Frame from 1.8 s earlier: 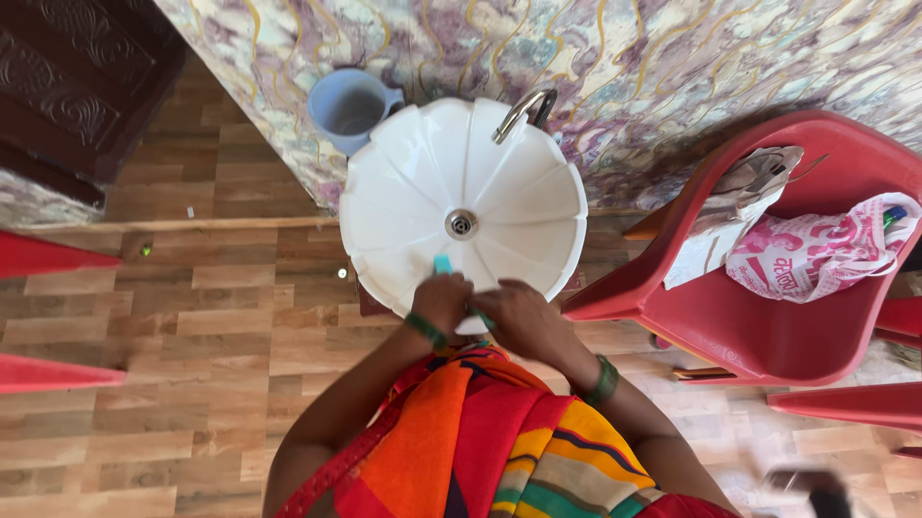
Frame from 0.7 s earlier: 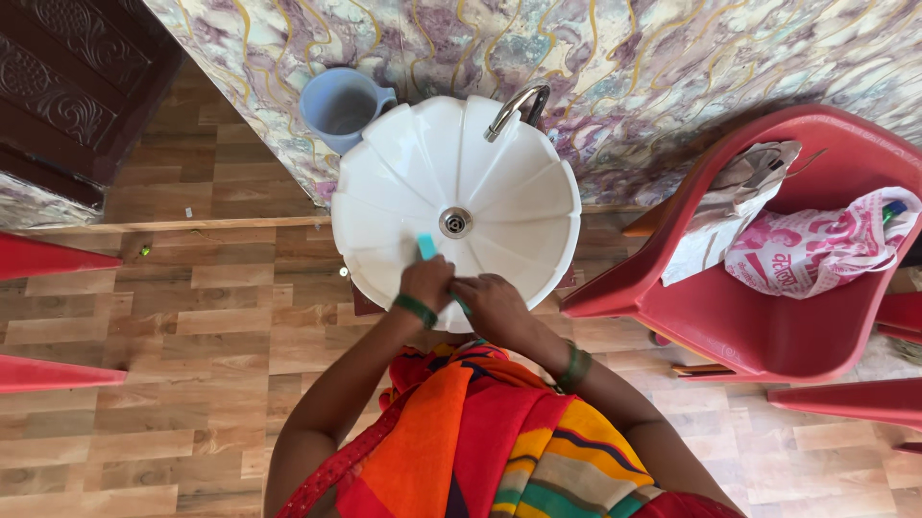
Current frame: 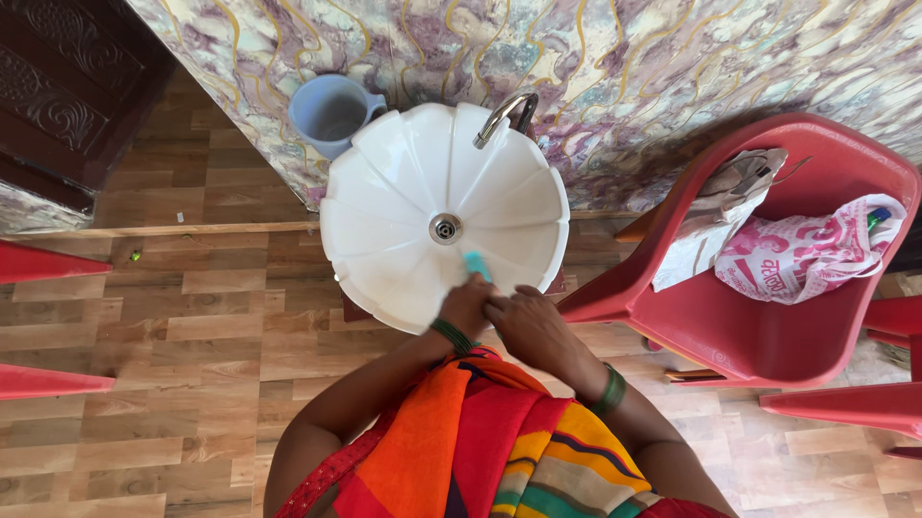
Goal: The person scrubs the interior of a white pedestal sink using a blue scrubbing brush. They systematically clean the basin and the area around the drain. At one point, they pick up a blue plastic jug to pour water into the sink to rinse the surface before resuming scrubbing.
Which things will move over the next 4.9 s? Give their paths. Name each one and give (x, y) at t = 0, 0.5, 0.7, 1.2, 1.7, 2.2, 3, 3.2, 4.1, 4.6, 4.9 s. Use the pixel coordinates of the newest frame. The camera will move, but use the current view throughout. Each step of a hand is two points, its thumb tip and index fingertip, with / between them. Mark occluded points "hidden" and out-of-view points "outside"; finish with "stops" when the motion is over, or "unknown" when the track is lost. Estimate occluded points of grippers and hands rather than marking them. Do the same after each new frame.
turquoise scrubbing brush: (477, 268) (482, 229) (513, 241) (512, 181) (465, 153) (427, 169) (392, 169) (391, 233) (399, 257) (421, 276) (416, 244)
left hand: (492, 300)/(493, 296) (494, 262)/(498, 255) (518, 277)/(525, 270) (518, 219)/(527, 209) (477, 205)/(483, 191) (450, 207)/(444, 208) (413, 214)/(412, 216) (411, 274)/(411, 274) (425, 296)/(424, 295) (452, 328)/(443, 315) (440, 279)/(438, 277)
right hand: (505, 321)/(498, 320) (505, 290)/(495, 278) (528, 294)/(518, 285) (529, 243)/(515, 225) (491, 234)/(479, 209) (462, 242)/(448, 221) (437, 252)/(417, 225) (437, 304)/(418, 280) (450, 327)/(433, 302) (476, 341)/(455, 327) (461, 304)/(444, 288)

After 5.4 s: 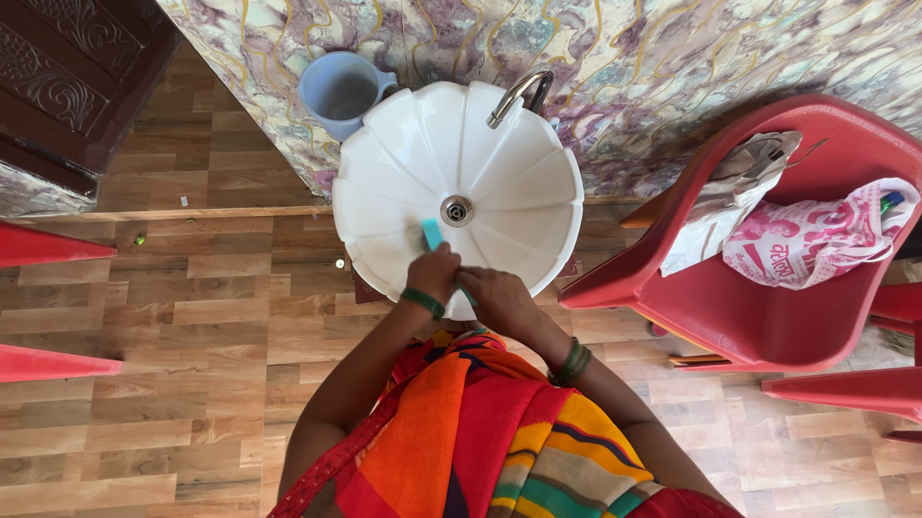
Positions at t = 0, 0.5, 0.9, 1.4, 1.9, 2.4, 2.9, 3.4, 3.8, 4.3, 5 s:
turquoise scrubbing brush: (434, 237) (453, 253) (460, 270) (461, 255) (458, 231) (460, 223) (488, 231) (453, 267) (447, 239) (415, 224) (412, 207)
left hand: (458, 271)/(454, 269) (473, 291)/(469, 287) (487, 312)/(480, 306) (482, 287)/(480, 286) (476, 267)/(473, 266) (485, 258)/(481, 258) (498, 261)/(501, 261) (490, 307)/(474, 300) (470, 272)/(464, 270) (440, 262)/(435, 260) (434, 244)/(432, 245)
right hand: (474, 291)/(460, 281) (489, 309)/(482, 303) (504, 328)/(493, 318) (497, 306)/(488, 302) (487, 292)/(480, 284) (492, 281)/(483, 268) (501, 282)/(489, 275) (500, 316)/(489, 305) (477, 294)/(470, 286) (451, 291)/(440, 275) (450, 273)/(435, 252)

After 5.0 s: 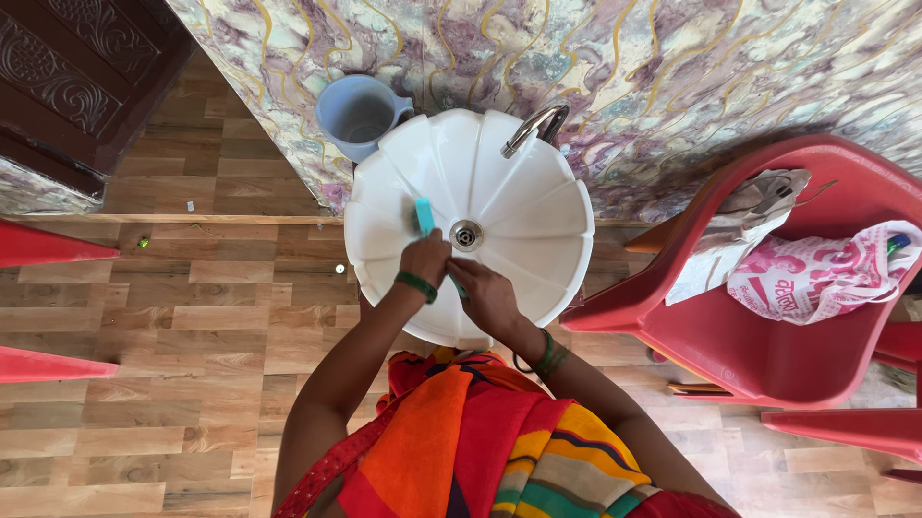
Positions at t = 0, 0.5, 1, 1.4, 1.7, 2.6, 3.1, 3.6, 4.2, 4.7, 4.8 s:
turquoise scrubbing brush: (425, 219) (420, 189) (428, 236) (443, 273) (450, 240) (505, 269) (491, 227) (497, 190) (468, 163) (454, 165) (453, 157)
left hand: (444, 256)/(442, 257) (437, 231)/(437, 232) (446, 273)/(444, 274) (469, 310)/(462, 304) (472, 275)/(469, 273) (511, 301)/(515, 297) (503, 268)/(508, 259) (496, 233)/(505, 224) (476, 208)/(478, 207) (463, 208)/(463, 207) (460, 204)/(459, 204)
right hand: (461, 284)/(447, 263) (457, 267)/(441, 239) (468, 304)/(451, 282) (485, 325)/(467, 310) (488, 303)/(472, 288) (520, 319)/(508, 311) (519, 294)/(504, 277) (505, 258)/(496, 240) (493, 248)/(482, 223) (476, 247)/(466, 226) (476, 243)/(465, 218)

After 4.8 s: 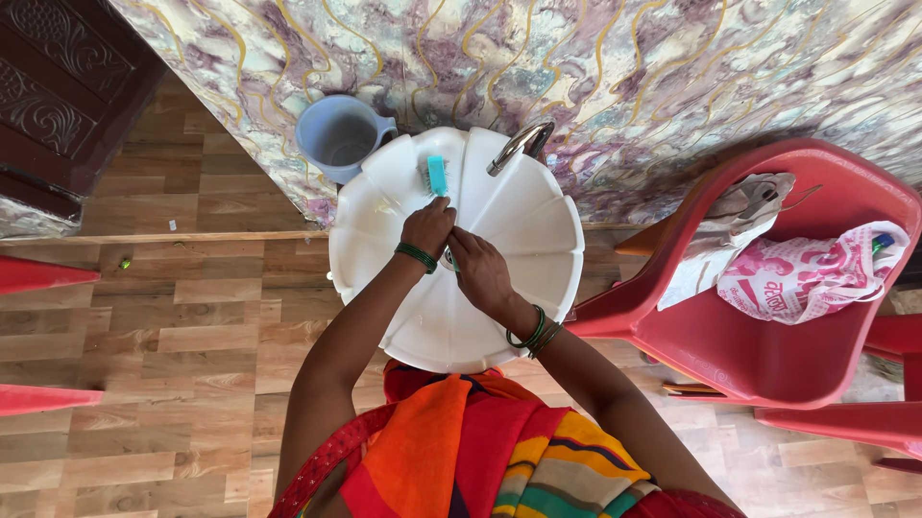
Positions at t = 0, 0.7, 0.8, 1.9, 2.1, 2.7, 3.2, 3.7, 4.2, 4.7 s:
turquoise scrubbing brush: (436, 177) (416, 194) (410, 245) (419, 282) (412, 248) (438, 266) (471, 291) (495, 297) (490, 268) (501, 256)
left hand: (447, 221)/(446, 221) (431, 237)/(431, 239) (431, 280)/(430, 284) (445, 314)/(441, 312) (432, 285)/(431, 287) (460, 300)/(457, 297) (485, 321)/(486, 320) (498, 331)/(502, 326) (493, 297)/(501, 292) (504, 290)/(513, 281)
right hand: (463, 262)/(451, 238) (449, 273)/(435, 252) (454, 313)/(439, 293) (466, 340)/(448, 323) (450, 318)/(437, 298) (480, 328)/(463, 311) (502, 345)/(491, 338) (512, 352)/(505, 346) (499, 320)/(494, 318) (512, 313)/(502, 303)

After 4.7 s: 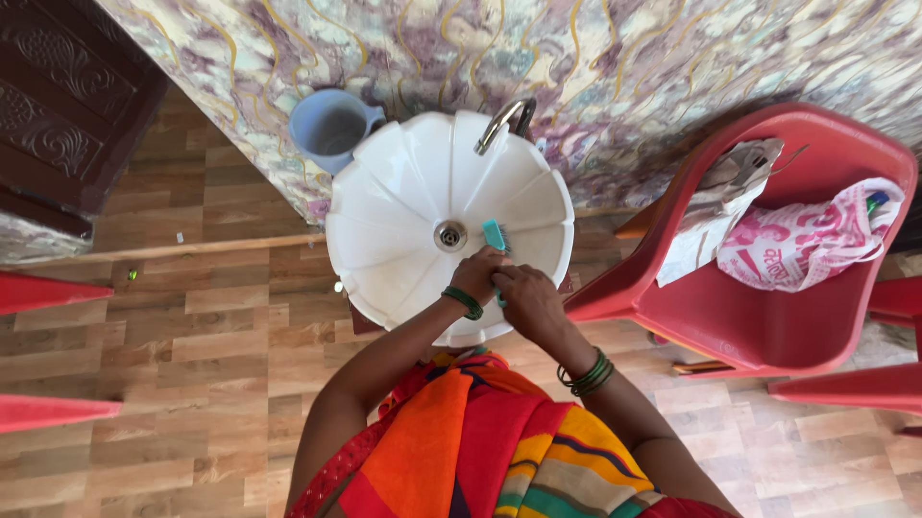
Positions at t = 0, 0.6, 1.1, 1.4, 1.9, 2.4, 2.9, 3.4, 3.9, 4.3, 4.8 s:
turquoise scrubbing brush: (494, 237) (476, 188) (505, 211) (474, 188) (489, 243) (465, 170) (501, 266) (424, 245) (415, 254) (420, 272) (424, 254)
left hand: (500, 272)/(508, 263) (484, 233)/(491, 217) (506, 252)/(516, 238) (482, 235)/(490, 218) (495, 278)/(501, 268) (477, 215)/(484, 199) (516, 311)/(514, 300) (451, 278)/(449, 274) (440, 282)/(438, 282) (450, 302)/(446, 301) (451, 288)/(447, 283)
right hand: (508, 293)/(497, 284) (495, 262)/(485, 242) (512, 276)/(502, 265) (489, 265)/(480, 247) (508, 301)/(492, 288) (492, 238)/(476, 221) (529, 326)/(514, 317) (468, 297)/(455, 284) (460, 316)/(444, 296) (468, 332)/(451, 315) (468, 311)/(451, 295)

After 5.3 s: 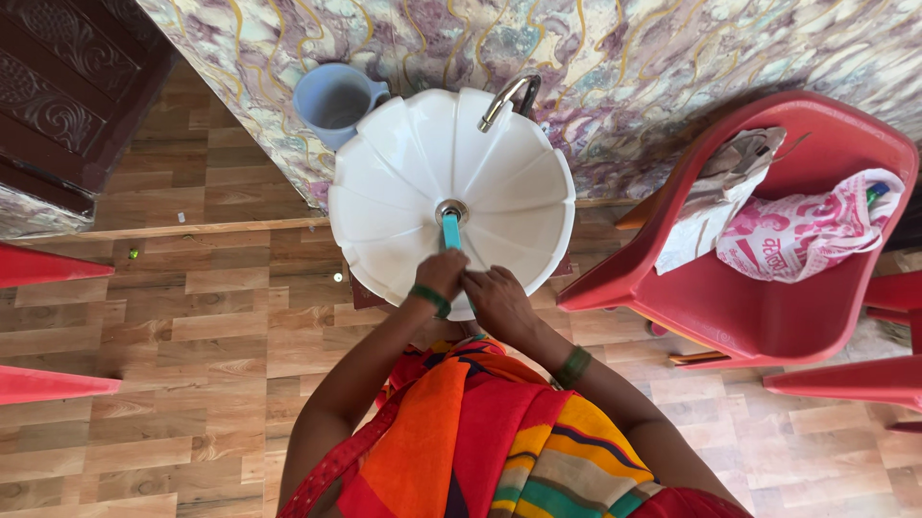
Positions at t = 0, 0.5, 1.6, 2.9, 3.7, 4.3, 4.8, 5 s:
turquoise scrubbing brush: (451, 235) (468, 263) (466, 259) (481, 246) (517, 255) (524, 256) (523, 247) (525, 243)
left hand: (465, 272)/(466, 269) (487, 306)/(483, 300) (480, 295)/(481, 287) (494, 278)/(496, 272) (527, 292)/(531, 280) (534, 291)/(536, 282) (529, 279)/(530, 269) (534, 280)/(534, 269)
right hand: (480, 301)/(465, 284) (501, 318)/(487, 307) (480, 323)/(474, 297) (486, 291)/(496, 286) (517, 303)/(530, 301) (530, 306)/(542, 304) (525, 290)/(536, 284) (528, 297)/(540, 295)

